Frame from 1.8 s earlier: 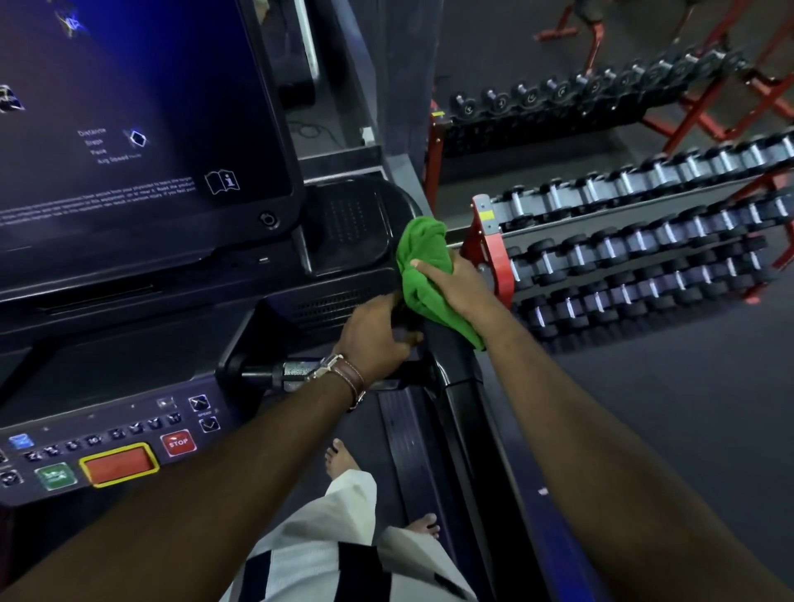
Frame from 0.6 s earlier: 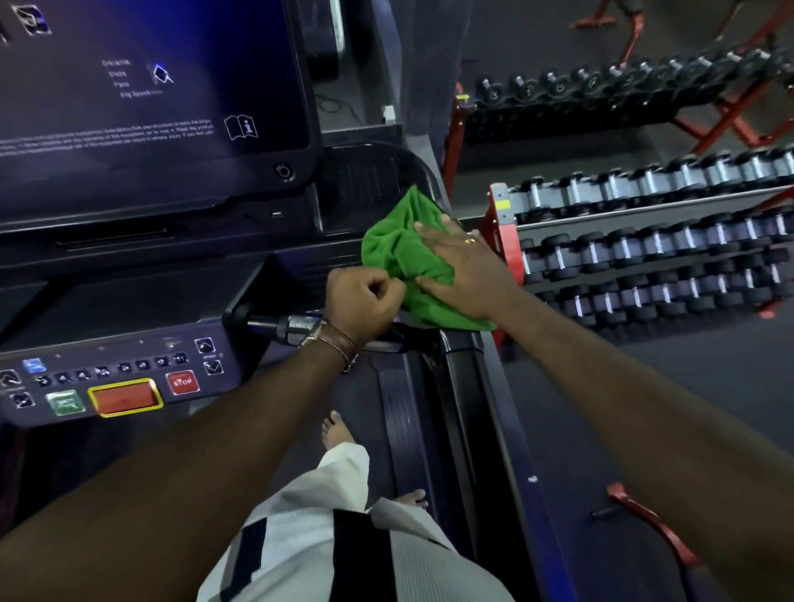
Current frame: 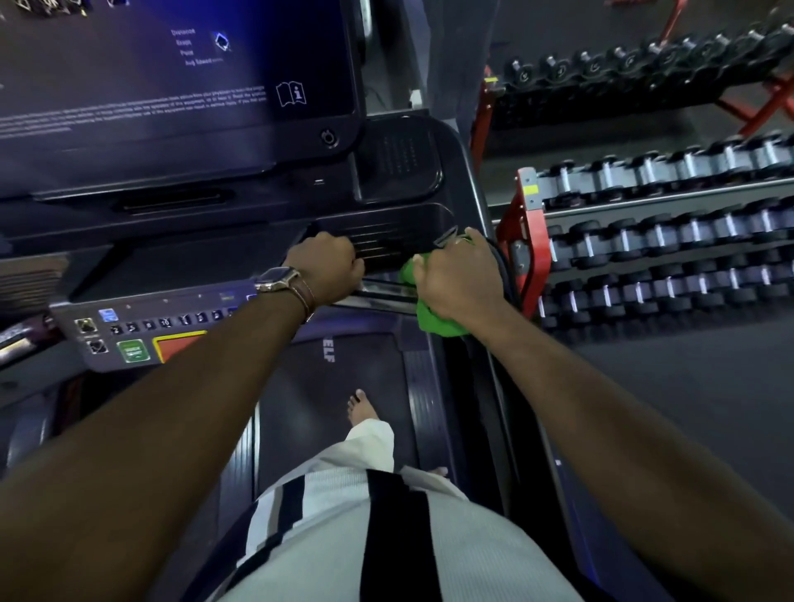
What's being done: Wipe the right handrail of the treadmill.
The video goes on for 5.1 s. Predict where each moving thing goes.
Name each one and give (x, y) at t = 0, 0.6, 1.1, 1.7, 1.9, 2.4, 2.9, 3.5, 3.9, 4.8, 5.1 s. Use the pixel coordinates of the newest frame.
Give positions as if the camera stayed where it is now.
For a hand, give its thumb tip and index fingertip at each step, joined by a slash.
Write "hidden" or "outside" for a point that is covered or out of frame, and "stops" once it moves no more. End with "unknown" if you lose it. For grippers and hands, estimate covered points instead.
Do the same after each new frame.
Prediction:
green and dark grey microfiber cloth: (434, 298) (404, 303) (395, 289) (372, 289) (359, 302) (322, 284) (315, 285) (417, 278) (410, 309) (393, 279) (401, 266)
left hand: (360, 255)/(343, 264) (365, 255)/(343, 274) (366, 274)/(341, 283) (316, 307)/(316, 282) (321, 300)/(321, 277) (290, 258)/(299, 256) (292, 269)/(295, 260) (391, 310)/(418, 269) (371, 288)/(371, 264) (320, 206)/(330, 184) (359, 240)/(339, 164)
right hand: (426, 259)/(444, 283) (426, 317)/(414, 279) (407, 331)/(406, 286) (374, 329)/(387, 288) (362, 321)/(368, 276) (326, 314)/(330, 278) (308, 292)/(323, 276) (418, 320)/(436, 273) (378, 336)/(409, 292) (474, 249)/(466, 251) (475, 276)/(488, 254)

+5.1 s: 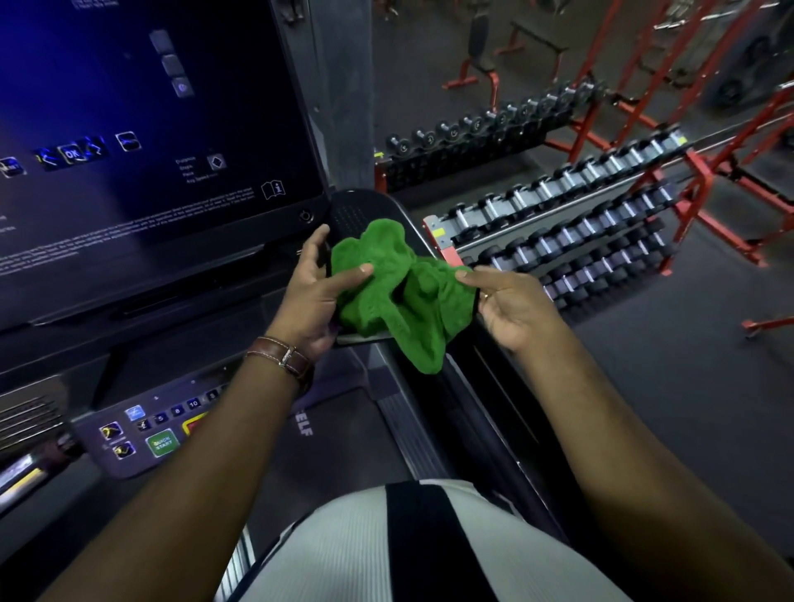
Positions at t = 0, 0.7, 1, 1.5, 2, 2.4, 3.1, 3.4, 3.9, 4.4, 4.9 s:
green and dark grey microfiber cloth: (402, 290) (411, 288) (405, 311) (409, 288) (440, 300) (395, 324) (383, 325) (375, 327) (352, 330) (330, 339) (387, 325)
left hand: (373, 276)/(336, 230) (344, 222)/(366, 236) (371, 309)/(371, 252) (311, 290)/(348, 284) (378, 366)/(423, 346) (425, 263)/(426, 291) (361, 304)/(355, 297) (366, 327)/(357, 306) (322, 343)/(331, 288) (315, 313)/(327, 283) (330, 343)/(341, 320)
right hand: (456, 282)/(457, 268) (471, 249)/(454, 243) (459, 285)/(442, 260) (515, 262)/(487, 258) (477, 256)/(477, 215) (414, 348)/(406, 316) (418, 357)/(401, 291) (408, 334)/(386, 303) (381, 327)/(367, 304) (337, 333)/(334, 316) (421, 320)/(414, 305)

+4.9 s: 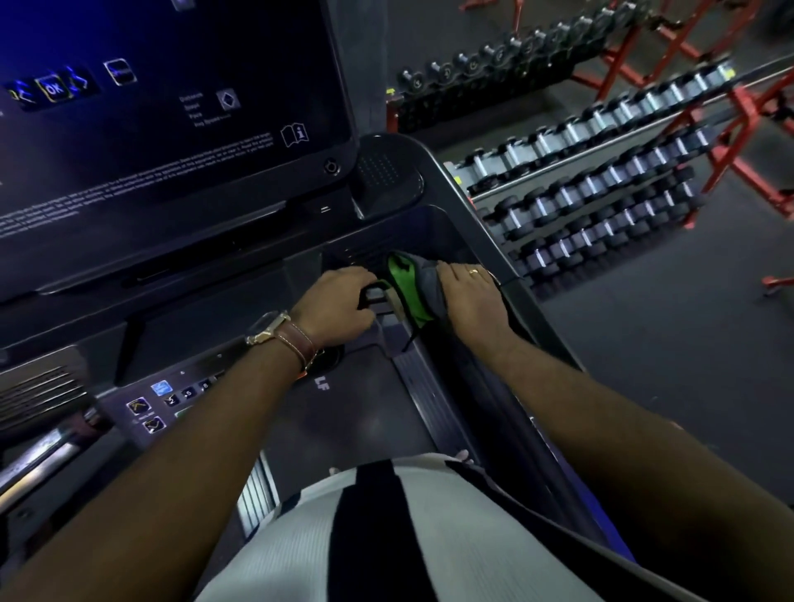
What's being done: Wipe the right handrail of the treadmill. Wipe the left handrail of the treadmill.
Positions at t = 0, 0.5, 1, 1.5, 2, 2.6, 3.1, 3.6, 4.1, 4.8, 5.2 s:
green and dark grey microfiber cloth: (419, 290) (417, 286) (373, 296) (352, 301) (305, 371) outside (18, 446) (2, 483) outside outside outside
left hand: (364, 313)/(373, 287) (366, 311)/(373, 291) (364, 317)/(359, 275) (360, 351)/(346, 309) (268, 404)/(233, 384) outside outside/(22, 498) outside/(35, 507) outside outside/(15, 537) outside
right hand: (457, 286)/(449, 269) (454, 304)/(443, 289) (376, 321)/(373, 286) (352, 317)/(346, 300) (292, 393)/(279, 377) outside (53, 441)/(33, 407) (67, 463)/(49, 443) outside outside outside

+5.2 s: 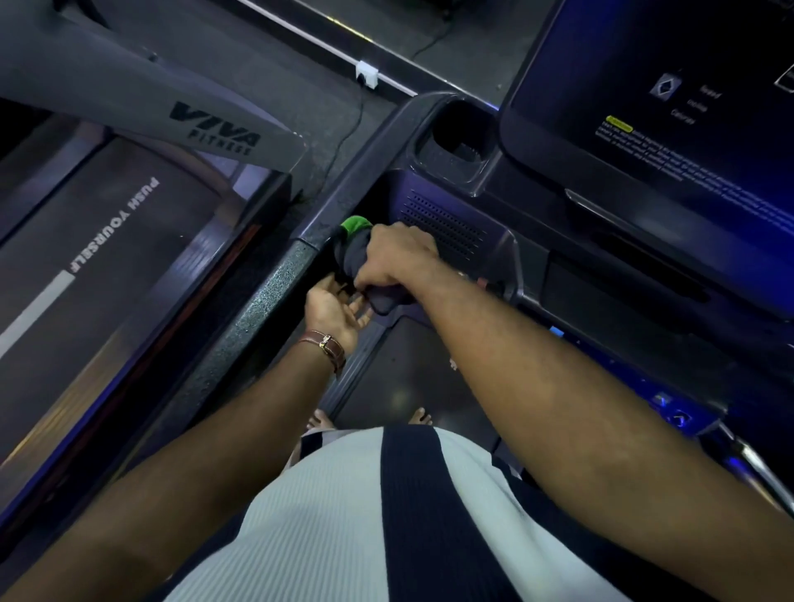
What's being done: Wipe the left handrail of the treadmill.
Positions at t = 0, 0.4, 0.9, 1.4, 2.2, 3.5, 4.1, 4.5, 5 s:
green and dark grey microfiber cloth: (367, 261) (404, 267) (429, 269) (368, 259) (349, 255) (431, 273) (327, 326) (214, 465) outside
left hand: (336, 276)/(354, 272) (334, 279)/(357, 278) (343, 270)/(355, 274) (341, 274)/(358, 278) (311, 304)/(337, 294) (357, 291)/(379, 285) (323, 355)/(311, 341) (172, 495)/(152, 486) outside
right hand: (367, 279)/(380, 250) (433, 299)/(436, 270) (469, 292)/(463, 264) (388, 280)/(393, 255) (351, 281)/(363, 263) (454, 282)/(446, 270) (337, 344)/(320, 323) (244, 465)/(227, 442) outside/(20, 586)

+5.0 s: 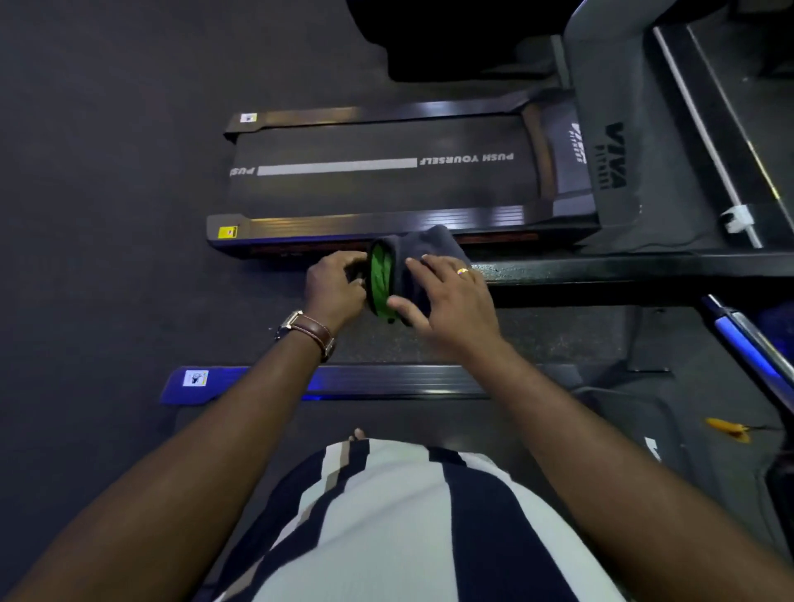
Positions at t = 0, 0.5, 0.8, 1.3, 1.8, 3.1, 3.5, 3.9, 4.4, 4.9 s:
green and dark grey microfiber cloth: (414, 271) (423, 285) (443, 283) (418, 279) (414, 263) (377, 271) (379, 272) (381, 273) (384, 275) (399, 278)
left hand: (361, 284)/(367, 258) (359, 284)/(348, 267) (356, 283)/(349, 269) (351, 284)/(348, 270) (328, 279)/(358, 272) (335, 283)/(327, 295) (385, 276)/(330, 281) unknown
right hand: (393, 301)/(412, 259) (394, 244)/(412, 250) (401, 251)/(408, 258) (374, 264)/(367, 263) (418, 291)/(373, 270) (351, 279)/(360, 287) unknown

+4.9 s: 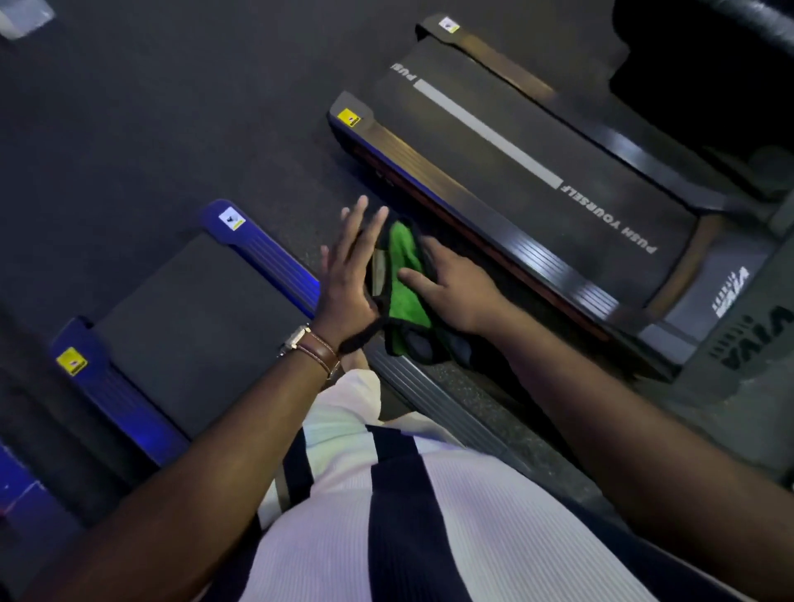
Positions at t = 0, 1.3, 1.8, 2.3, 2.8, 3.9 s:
green and dark grey microfiber cloth: (419, 295) (463, 327) (493, 347) (492, 371) (540, 404) (561, 402)
left hand: (400, 275)/(376, 209) (446, 301)/(445, 296) (542, 302)/(513, 349) (558, 330)/(525, 362) (567, 349)/(517, 373) (533, 323)/(494, 320)
right hand: (401, 275)/(411, 264) (485, 288)/(494, 305) (449, 343)/(488, 339) (512, 393)/(507, 372) (561, 392)/(554, 445) (547, 366)/(582, 389)

